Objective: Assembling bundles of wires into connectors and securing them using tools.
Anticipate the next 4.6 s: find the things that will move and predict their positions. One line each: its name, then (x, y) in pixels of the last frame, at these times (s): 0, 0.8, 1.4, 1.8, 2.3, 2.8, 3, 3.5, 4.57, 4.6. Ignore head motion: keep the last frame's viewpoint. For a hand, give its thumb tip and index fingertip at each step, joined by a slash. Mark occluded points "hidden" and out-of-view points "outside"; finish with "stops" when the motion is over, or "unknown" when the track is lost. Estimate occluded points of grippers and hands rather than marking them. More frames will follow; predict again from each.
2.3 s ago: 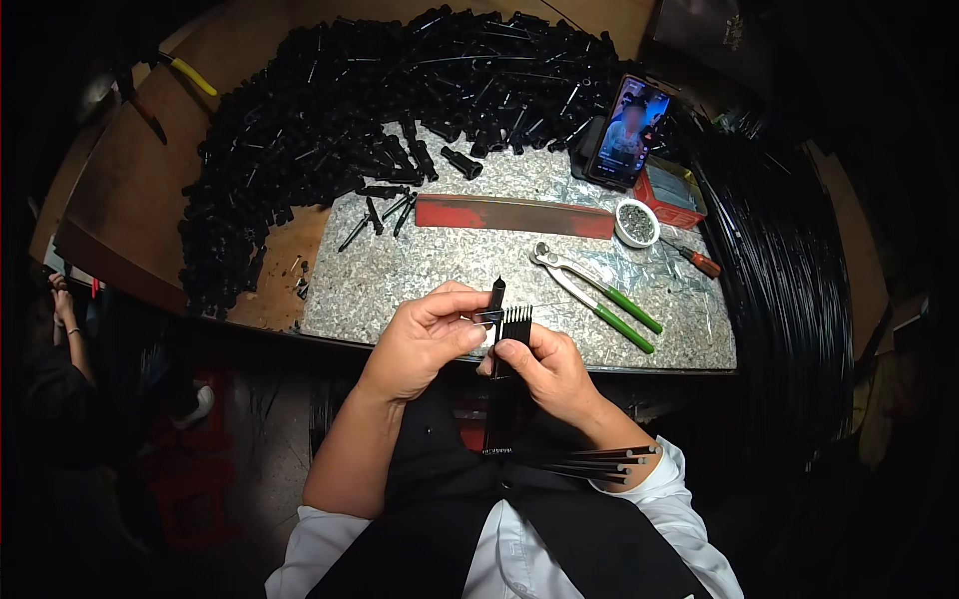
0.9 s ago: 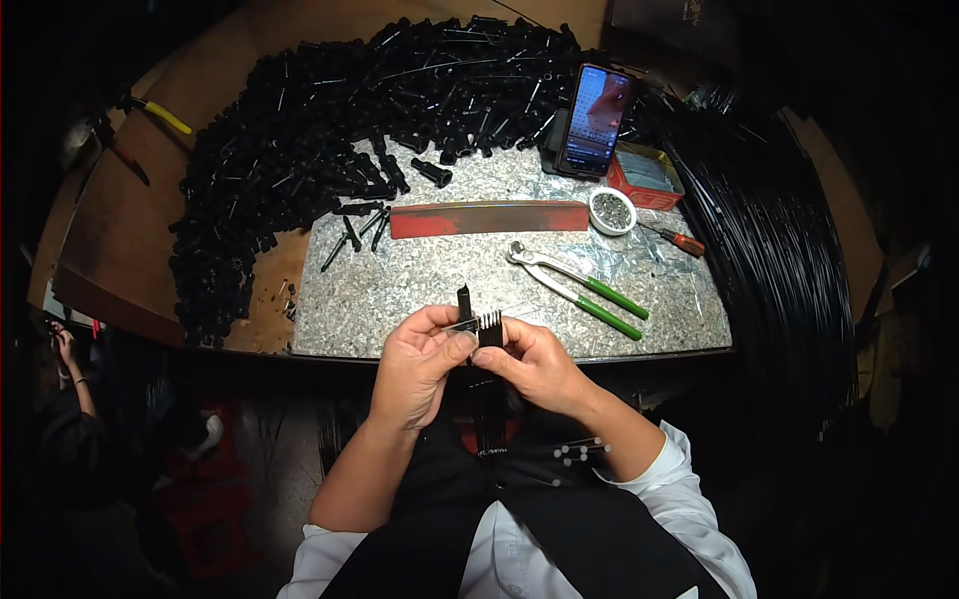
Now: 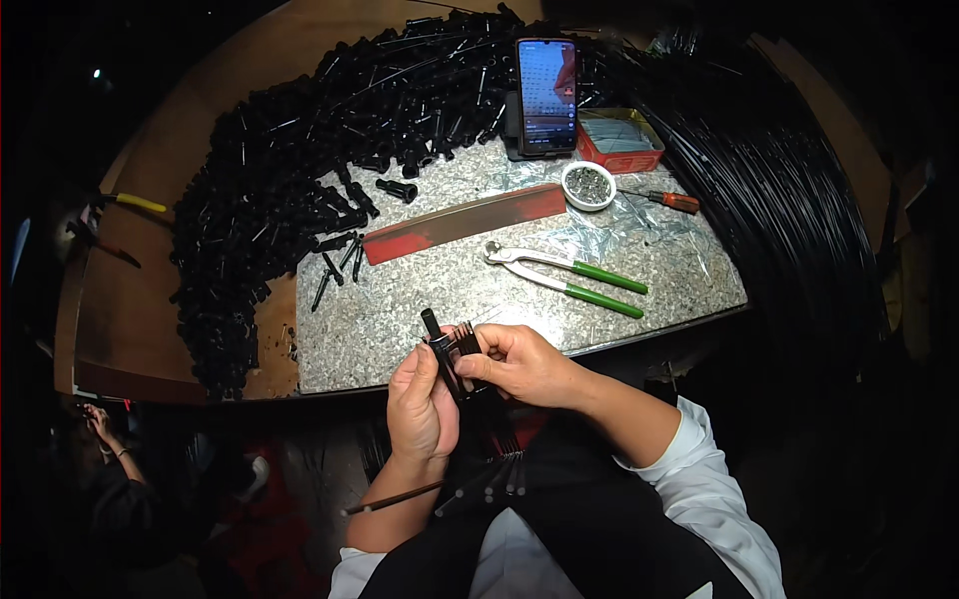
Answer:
black plastic runner sleeve: (397, 190) (397, 190) (397, 190) (397, 190) (397, 190) (397, 190) (396, 196) (439, 277) (429, 307) (430, 307)
left hand: (418, 347)/(449, 333) (416, 345)/(447, 329) (410, 347)/(439, 327) (420, 344)/(452, 331) (424, 339)/(463, 313) (428, 337)/(466, 317) (431, 341)/(468, 317) (445, 345)/(480, 319) (448, 345)/(493, 336) (448, 344)/(493, 335)
right hand: (457, 362)/(487, 376) (458, 361)/(481, 375) (452, 360)/(464, 365) (465, 367)/(477, 372) (441, 209)/(455, 203) (414, 194)/(402, 181) (422, 208)/(386, 184) (445, 282)/(424, 226) (439, 317)/(423, 253) (439, 318)/(424, 255)

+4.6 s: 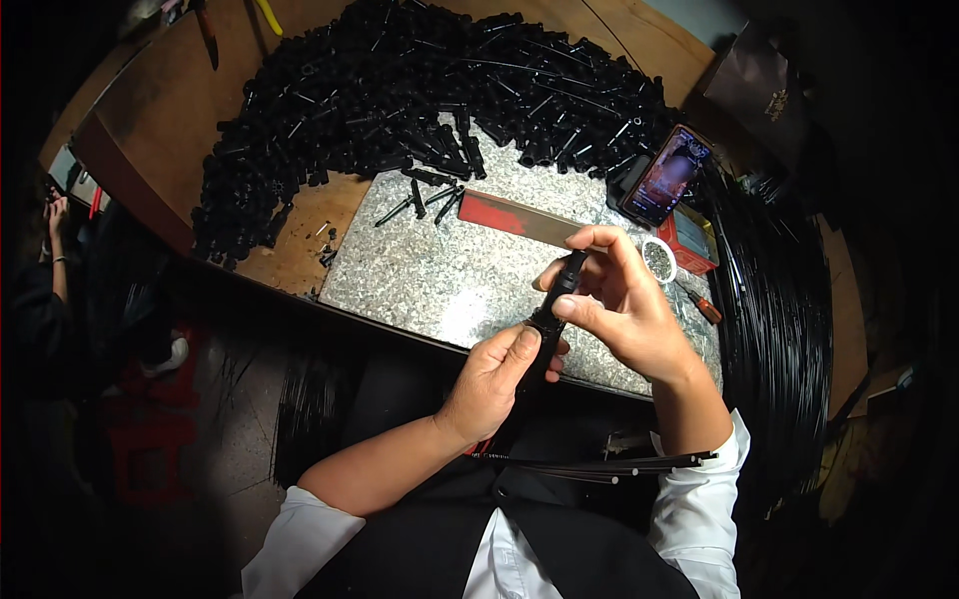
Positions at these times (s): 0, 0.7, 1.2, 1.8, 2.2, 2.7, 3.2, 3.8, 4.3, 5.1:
bundle of black umbrella ribs: (526, 377) (530, 375) (527, 375) (525, 379) (526, 378) (526, 378) (516, 376) (507, 373) (496, 389) (494, 395)
black plastic runner sleeve: (560, 289) (556, 289) (555, 291) (552, 294) (556, 290) (551, 296) (532, 291) (511, 281) (485, 288) (486, 295)
left hand: (531, 328)/(563, 339) (532, 330)/(563, 339) (529, 326)/(561, 339) (524, 330)/(558, 339) (525, 326)/(558, 333) (524, 330)/(558, 329) (505, 319)/(538, 320) (500, 325)/(524, 304) (475, 332)/(504, 320) (476, 341)/(503, 327)
right hand: (562, 303)/(571, 243) (558, 300)/(560, 247) (553, 305)/(560, 255) (549, 306)/(555, 257) (551, 311)/(558, 252) (540, 348)/(541, 318) (529, 354)/(542, 299) (515, 338)/(512, 339) (503, 350)/(500, 371) (505, 355)/(497, 382)

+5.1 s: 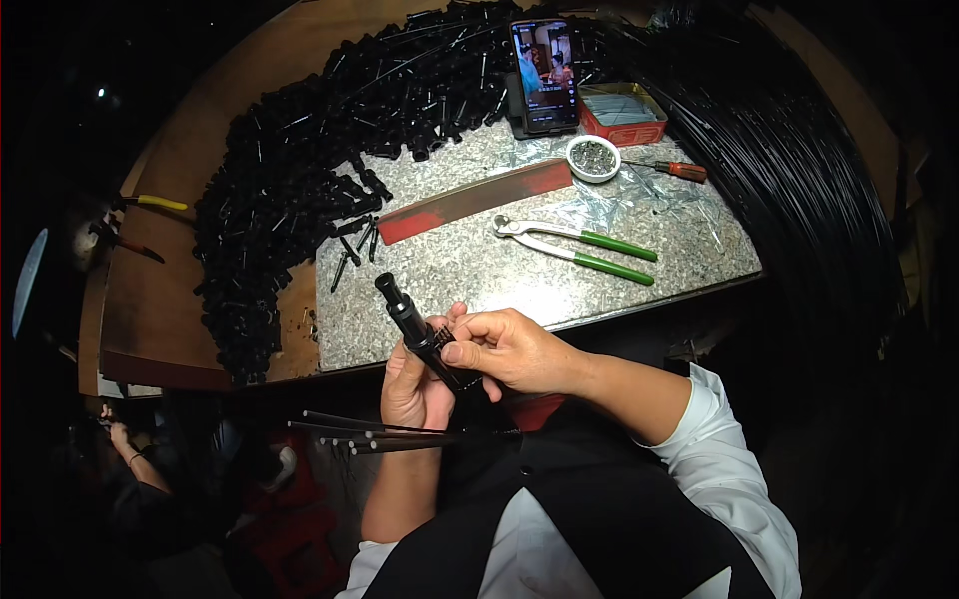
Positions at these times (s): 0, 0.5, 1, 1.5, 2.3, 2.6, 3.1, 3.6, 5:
bundle of black umbrella ribs: (457, 386) (448, 382) (383, 361) (332, 365) (345, 349) (343, 345) (349, 354) (348, 384) (352, 390)
black plastic runner sleeve: (402, 308) (393, 321) (355, 299) (333, 334) (335, 323) (342, 332) (350, 342) (345, 373) (361, 392)
left hand: (411, 350)/(436, 324) (414, 351)/(451, 313) (337, 381)/(370, 322) (375, 354)/(356, 345) (399, 347)/(348, 325) (383, 344)/(361, 324) (395, 355)/(381, 354) (399, 379)/(383, 379) (415, 397)/(390, 388)
right hand: (443, 348)/(461, 372) (439, 350)/(457, 369) (400, 351)/(421, 346) (385, 371)/(411, 366) (380, 355)/(404, 354) (396, 362)/(406, 363) (406, 365)/(419, 363) (401, 387)/(407, 368) (407, 408)/(398, 399)

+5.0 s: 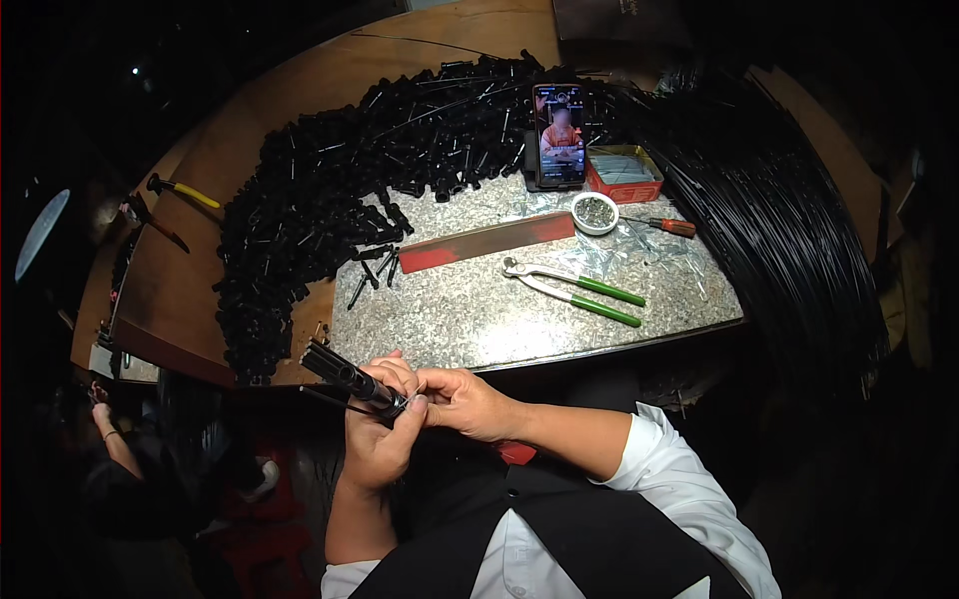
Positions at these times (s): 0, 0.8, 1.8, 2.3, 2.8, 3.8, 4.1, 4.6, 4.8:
bundle of black umbrella ribs: (364, 392) (351, 401) (367, 404) (379, 393) (390, 387) (400, 381) (398, 373) (415, 375) (408, 377)
black plastic runner sleeve: (375, 392) (368, 397) (380, 405) (391, 391) (398, 383) (406, 376) (403, 365) (421, 369) (416, 373)
green-handled pincers: (572, 289) (572, 289) (522, 339) (508, 376) (511, 426) (524, 424) (522, 385) (532, 377) (532, 386)
left hand: (422, 403)/(402, 391) (410, 382)/(401, 384) (437, 440)/(397, 377) (438, 429)/(416, 367) (452, 426)/(442, 388) (448, 431)/(449, 380) (467, 409)/(447, 376) (475, 417)/(437, 359) (480, 413)/(431, 358)
right hand: (412, 416)/(403, 408) (553, 315)/(562, 287) (549, 337)/(551, 314) (538, 374)/(545, 357) (540, 468)/(523, 437) (548, 426)/(550, 436) (547, 411)/(539, 359) (573, 395)/(553, 354) (559, 406)/(568, 384)

